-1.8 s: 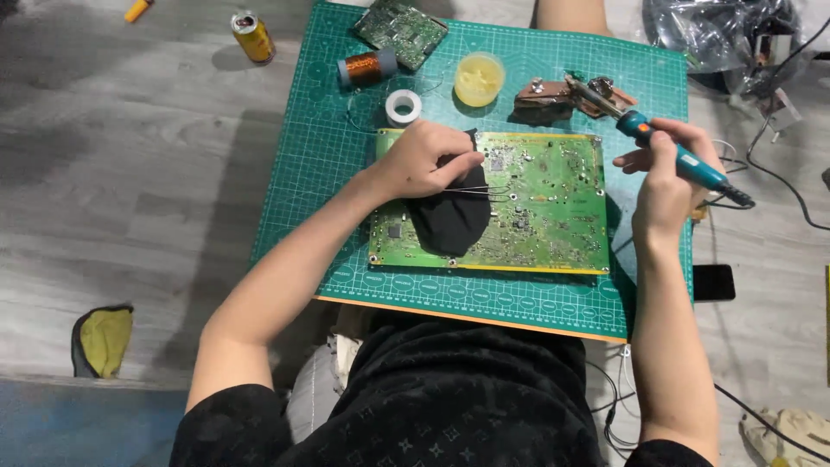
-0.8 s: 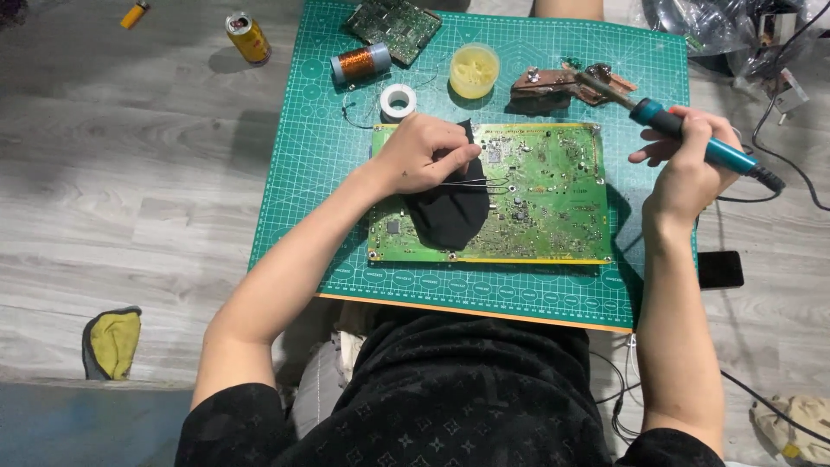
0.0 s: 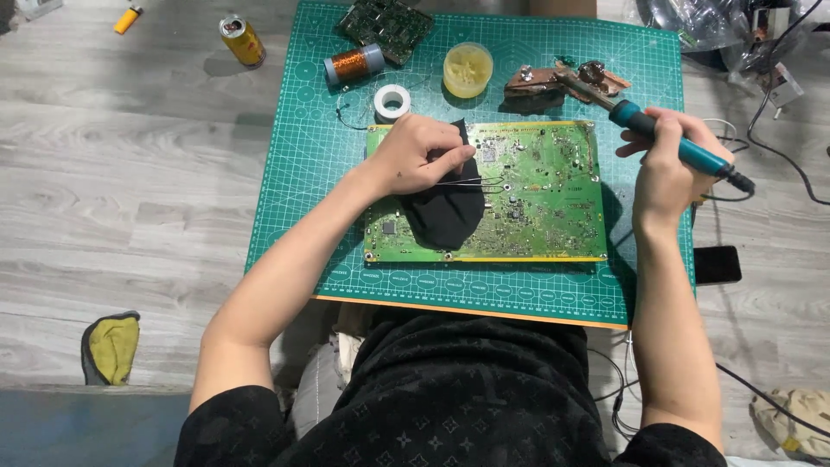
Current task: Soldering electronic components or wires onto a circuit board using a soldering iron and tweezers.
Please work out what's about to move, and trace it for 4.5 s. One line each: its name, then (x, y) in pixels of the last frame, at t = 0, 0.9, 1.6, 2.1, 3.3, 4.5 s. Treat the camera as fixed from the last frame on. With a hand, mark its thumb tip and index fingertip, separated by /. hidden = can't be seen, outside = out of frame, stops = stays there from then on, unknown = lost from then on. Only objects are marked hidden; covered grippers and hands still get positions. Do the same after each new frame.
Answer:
teal soldering iron: (648, 128) (652, 141) (644, 147) (650, 152) (643, 153) (638, 154)
right hand: (662, 115)/(646, 112) (667, 134)/(653, 127) (655, 140)/(645, 134) (663, 141)/(650, 136) (651, 142)/(641, 133) (643, 143)/(631, 133)

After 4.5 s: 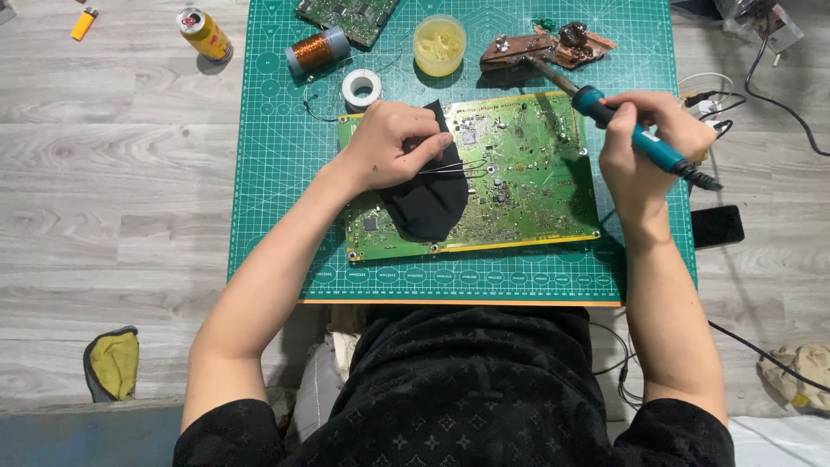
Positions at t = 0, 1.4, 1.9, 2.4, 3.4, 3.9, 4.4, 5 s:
teal soldering iron: (619, 121) (615, 119) (642, 112) (639, 115) (607, 125) (613, 126) (616, 122) (615, 117)
right hand: (623, 109)/(610, 100) (615, 107)/(605, 97) (660, 97)/(645, 92) (656, 102)/(643, 102) (612, 114)/(604, 107) (619, 112)/(608, 104) (628, 104)/(617, 102) (621, 101)/(609, 92)

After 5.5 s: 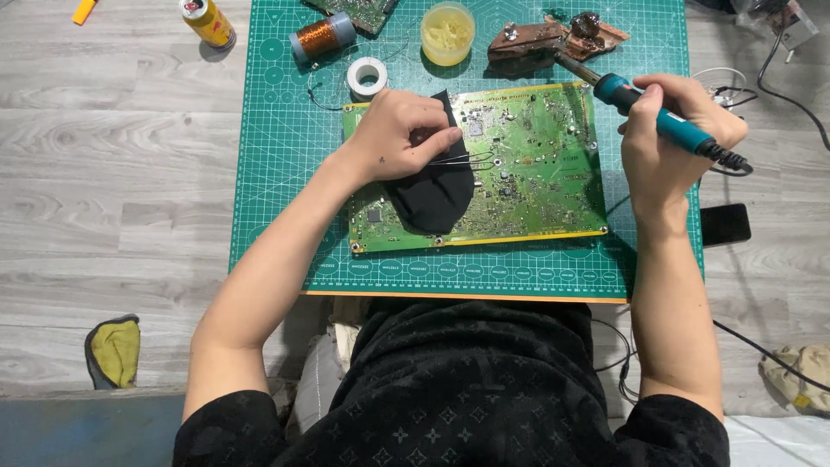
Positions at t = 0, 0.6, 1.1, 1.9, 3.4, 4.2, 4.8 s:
teal soldering iron: (641, 108) (627, 117) (609, 122) (595, 128) (586, 131) (579, 132) (595, 128)
right hand: (651, 91)/(637, 81) (629, 101)/(622, 90) (610, 101)/(598, 101) (597, 110)/(585, 110) (587, 115)/(576, 107) (578, 120)/(568, 111) (594, 115)/(587, 106)

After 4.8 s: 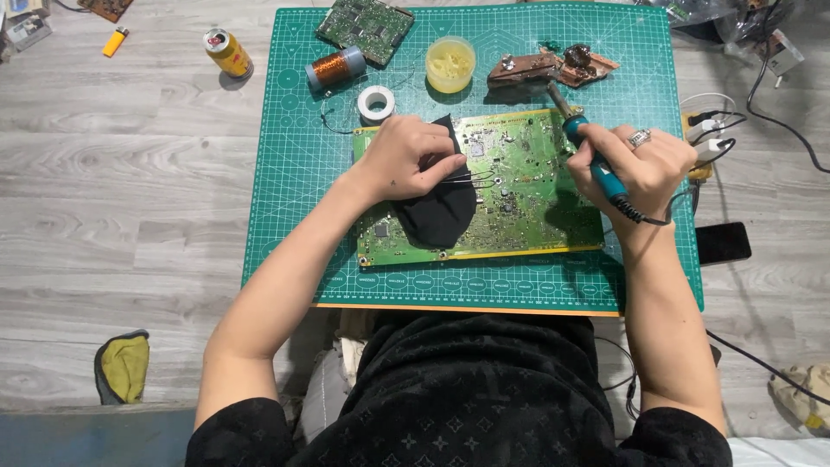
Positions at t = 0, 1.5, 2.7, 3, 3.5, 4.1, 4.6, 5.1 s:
teal soldering iron: (590, 149) (604, 143) (603, 146) (616, 141) (615, 141) (611, 143) (614, 142) (618, 141)
right hand: (589, 137)/(582, 128) (607, 125)/(594, 118) (605, 125)/(593, 117) (617, 122)/(608, 112) stops

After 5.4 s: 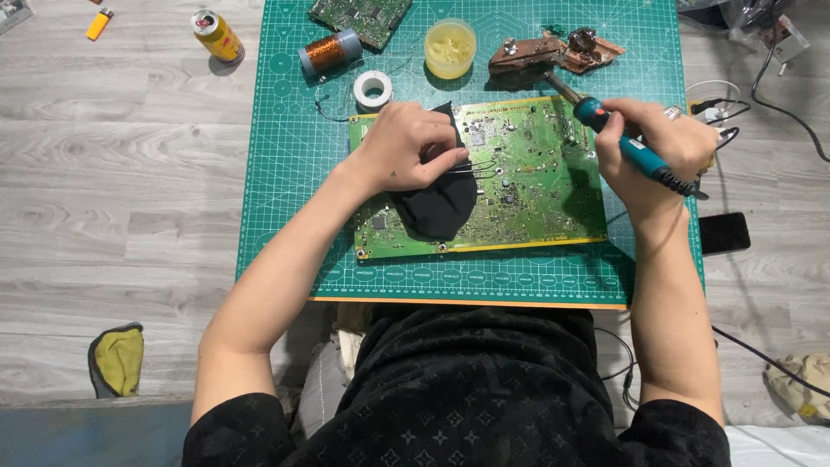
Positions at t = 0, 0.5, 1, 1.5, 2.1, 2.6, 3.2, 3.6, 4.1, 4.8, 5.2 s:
left hand: (460, 149)/(439, 158) (461, 153)/(442, 160) (460, 172)/(451, 168) (457, 174)/(448, 168) (454, 176)/(446, 173) (456, 176)/(446, 171) (456, 175)/(458, 167) stops

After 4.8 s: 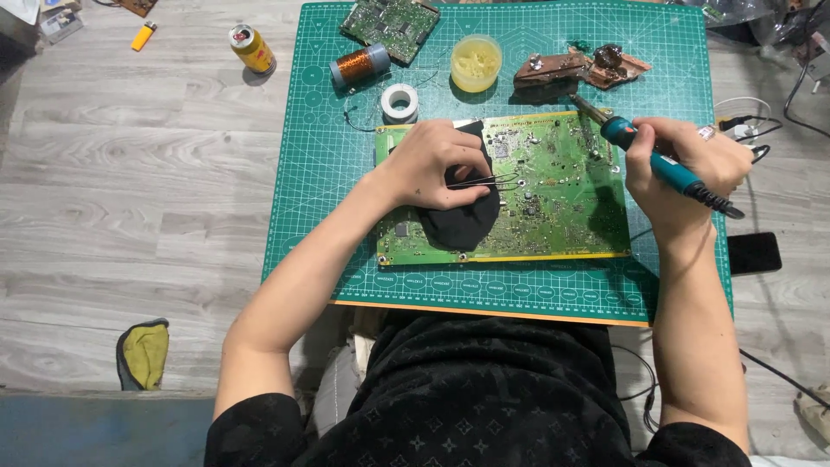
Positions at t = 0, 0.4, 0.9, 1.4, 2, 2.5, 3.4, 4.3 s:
right hand: (645, 124)/(641, 123) (648, 126)/(644, 123) (648, 126)/(644, 118) (648, 126)/(644, 118) (648, 127)/(641, 120) (645, 121)/(636, 134) (624, 127)/(626, 137) (644, 128)/(634, 133)

